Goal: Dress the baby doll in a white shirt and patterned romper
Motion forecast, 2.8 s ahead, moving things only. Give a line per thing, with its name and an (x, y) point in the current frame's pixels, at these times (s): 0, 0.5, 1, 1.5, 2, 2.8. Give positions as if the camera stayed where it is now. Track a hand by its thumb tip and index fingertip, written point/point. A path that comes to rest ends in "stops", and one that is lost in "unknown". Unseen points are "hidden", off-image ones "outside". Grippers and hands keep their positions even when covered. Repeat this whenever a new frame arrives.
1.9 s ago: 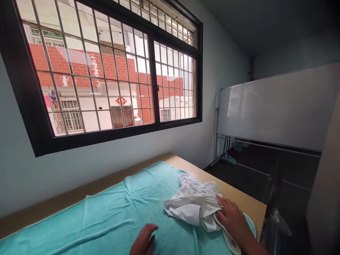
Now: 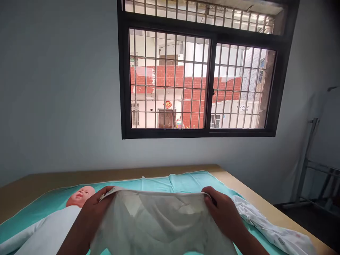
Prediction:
white baby shirt: (159, 221) (164, 210) (162, 213) (158, 219) stops
left hand: (117, 191)/(117, 192) (139, 201)/(138, 205) (146, 212)/(146, 215) (131, 206)/(130, 206) (152, 247)/(156, 243) (127, 241)/(132, 240)
right hand: (206, 196)/(203, 200) (186, 195)/(185, 199) unknown

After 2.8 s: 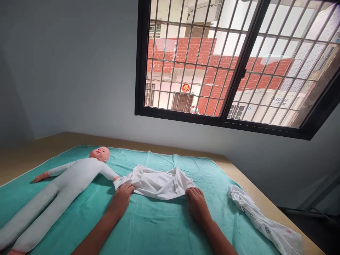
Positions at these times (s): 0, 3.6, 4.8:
white baby shirt: (155, 183) (178, 190) (140, 193)
baby doll: (77, 178) (77, 178) (156, 185)
right hand: (189, 194)/(185, 196) (171, 171)/(171, 166) (139, 170)/(144, 170)

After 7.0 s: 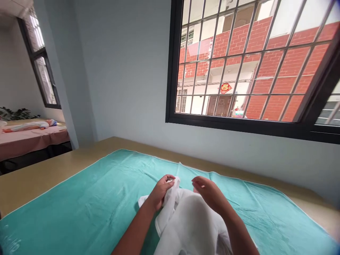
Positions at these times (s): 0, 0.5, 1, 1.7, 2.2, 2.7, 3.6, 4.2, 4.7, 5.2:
white baby shirt: (168, 205) (166, 202) (211, 247) (175, 214) (173, 212) (185, 218) (208, 230) (220, 231) (216, 219) (188, 214)
baby doll: (194, 223) (193, 224) (179, 214) (180, 220) (179, 219) (182, 218) (190, 222) (202, 225) (208, 225) (208, 225)
left hand: (175, 180)/(174, 178) (172, 180)/(170, 173) (174, 178)/(171, 169) (164, 201)/(163, 197) (150, 189)/(152, 189) unknown

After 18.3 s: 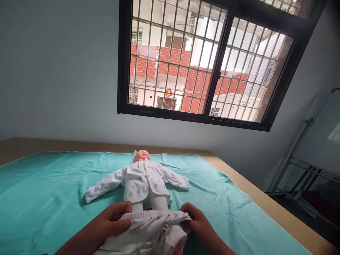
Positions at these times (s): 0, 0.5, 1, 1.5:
patterned white romper pants: (149, 231) (140, 222) (137, 210) (139, 214)
left hand: (133, 221)/(123, 224) (134, 200)/(129, 210) (135, 195)/(131, 206) (133, 196)/(131, 202)
right hand: (182, 222)/(183, 218) (153, 200)/(154, 203) (134, 217)/(138, 209) (142, 208)/(138, 202)

